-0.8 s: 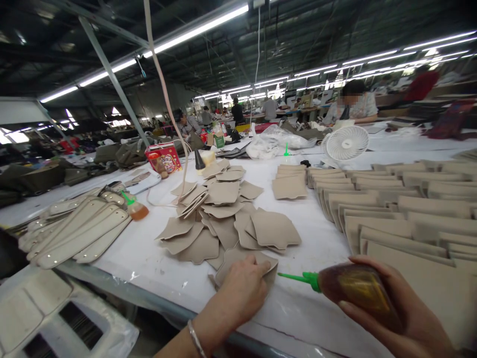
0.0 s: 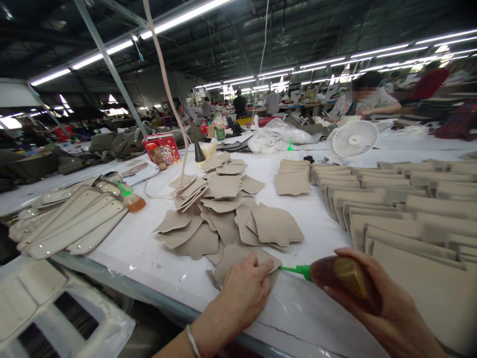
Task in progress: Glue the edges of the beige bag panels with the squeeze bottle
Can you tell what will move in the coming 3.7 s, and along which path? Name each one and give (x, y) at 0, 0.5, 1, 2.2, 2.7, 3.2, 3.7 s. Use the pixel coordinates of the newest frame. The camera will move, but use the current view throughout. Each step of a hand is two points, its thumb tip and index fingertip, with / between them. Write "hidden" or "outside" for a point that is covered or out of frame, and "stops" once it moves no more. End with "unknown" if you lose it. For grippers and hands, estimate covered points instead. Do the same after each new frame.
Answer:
amber glue squeeze bottle with green nozzle: (341, 279) (346, 282) (343, 283) (339, 312) (339, 300) (337, 305) (341, 292)
right hand: (331, 283)/(338, 255) (334, 283)/(341, 257) (334, 286)/(342, 260) (328, 316)/(335, 287) (327, 303)/(336, 274) (329, 305)/(334, 274) (330, 295)/(339, 264)

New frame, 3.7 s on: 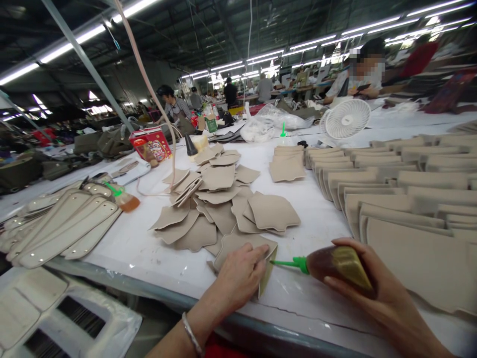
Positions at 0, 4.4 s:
beige bag panel: (244, 261) (288, 173)
beige bag panel: (273, 212) (288, 231)
left hand: (262, 259)/(271, 248) (268, 247)/(274, 236)

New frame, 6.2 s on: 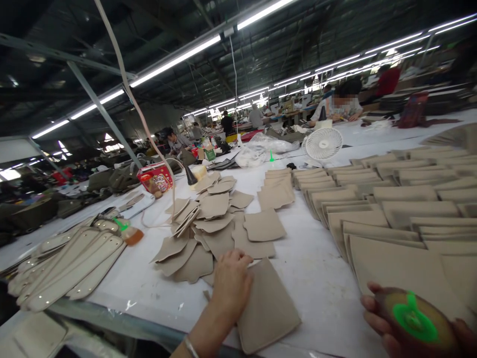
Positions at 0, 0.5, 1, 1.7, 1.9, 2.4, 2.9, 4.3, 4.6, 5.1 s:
amber glue squeeze bottle with green nozzle: hidden hidden hidden (360, 299) (345, 294) (318, 284) (320, 283) (318, 307) (318, 310) (320, 323)
beige bag panel: (266, 303) (256, 299) (243, 291) (240, 288) stops
left hand: (253, 276)/(258, 267) (275, 326)/(273, 287) (263, 315)/(264, 292) (260, 300)/(265, 289) (256, 293)/(267, 284) (256, 291)/(270, 286) (258, 291)/(271, 289) (256, 289)/(268, 272) stops

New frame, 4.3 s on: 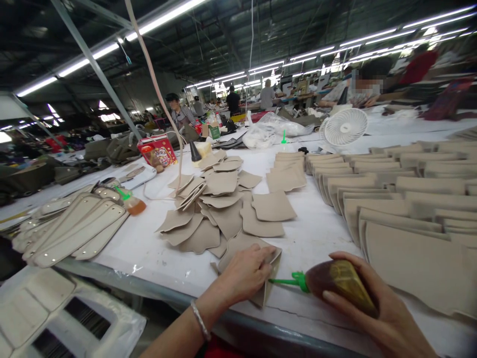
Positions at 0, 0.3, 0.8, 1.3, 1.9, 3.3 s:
amber glue squeeze bottle with green nozzle: (337, 285) (335, 288) (336, 300) (335, 289) (339, 265) (336, 296)
right hand: (325, 291)/(329, 264) (324, 295)/(329, 265) (326, 300)/(331, 268) (325, 285)/(330, 257) (328, 274)/(339, 246) (327, 298)/(329, 266)

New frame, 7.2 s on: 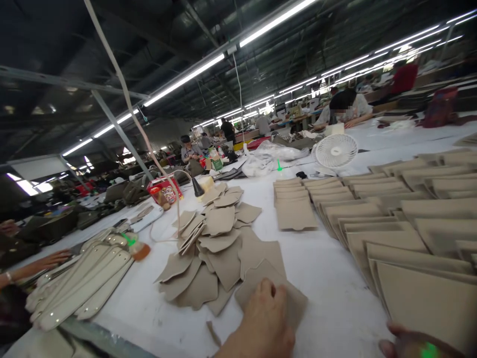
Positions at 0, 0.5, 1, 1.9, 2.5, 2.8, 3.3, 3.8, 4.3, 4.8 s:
amber glue squeeze bottle with green nozzle: hidden hidden outside (356, 342) (364, 332) (366, 343) outside outside outside outside
beige bag panel: (271, 293) (255, 301) (255, 323) (256, 322) (257, 323) (257, 322) (256, 324) stops
left hand: (287, 332)/(289, 297) (284, 337)/(284, 321) (269, 333)/(284, 324) (277, 326)/(292, 320) (276, 329)/(294, 317) (276, 329)/(293, 316) (274, 329)/(288, 311) (273, 328)/(284, 308) stops

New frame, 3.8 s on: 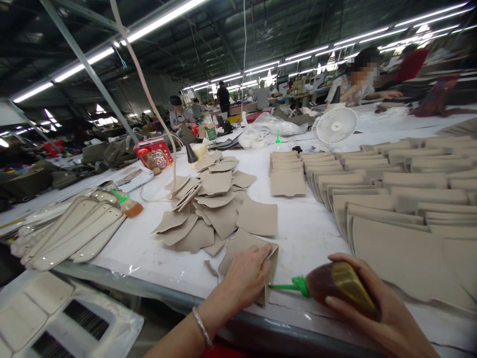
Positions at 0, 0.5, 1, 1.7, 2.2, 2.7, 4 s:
amber glue squeeze bottle with green nozzle: (338, 288) (336, 288) (332, 283) (338, 281) (336, 280) (335, 297) (335, 257)
right hand: (329, 292)/(331, 262) (326, 294)/(329, 262) (323, 280)/(326, 251) (328, 285)/(331, 252) (327, 288)/(330, 257) (326, 299)/(326, 264) (324, 259)/(331, 235)

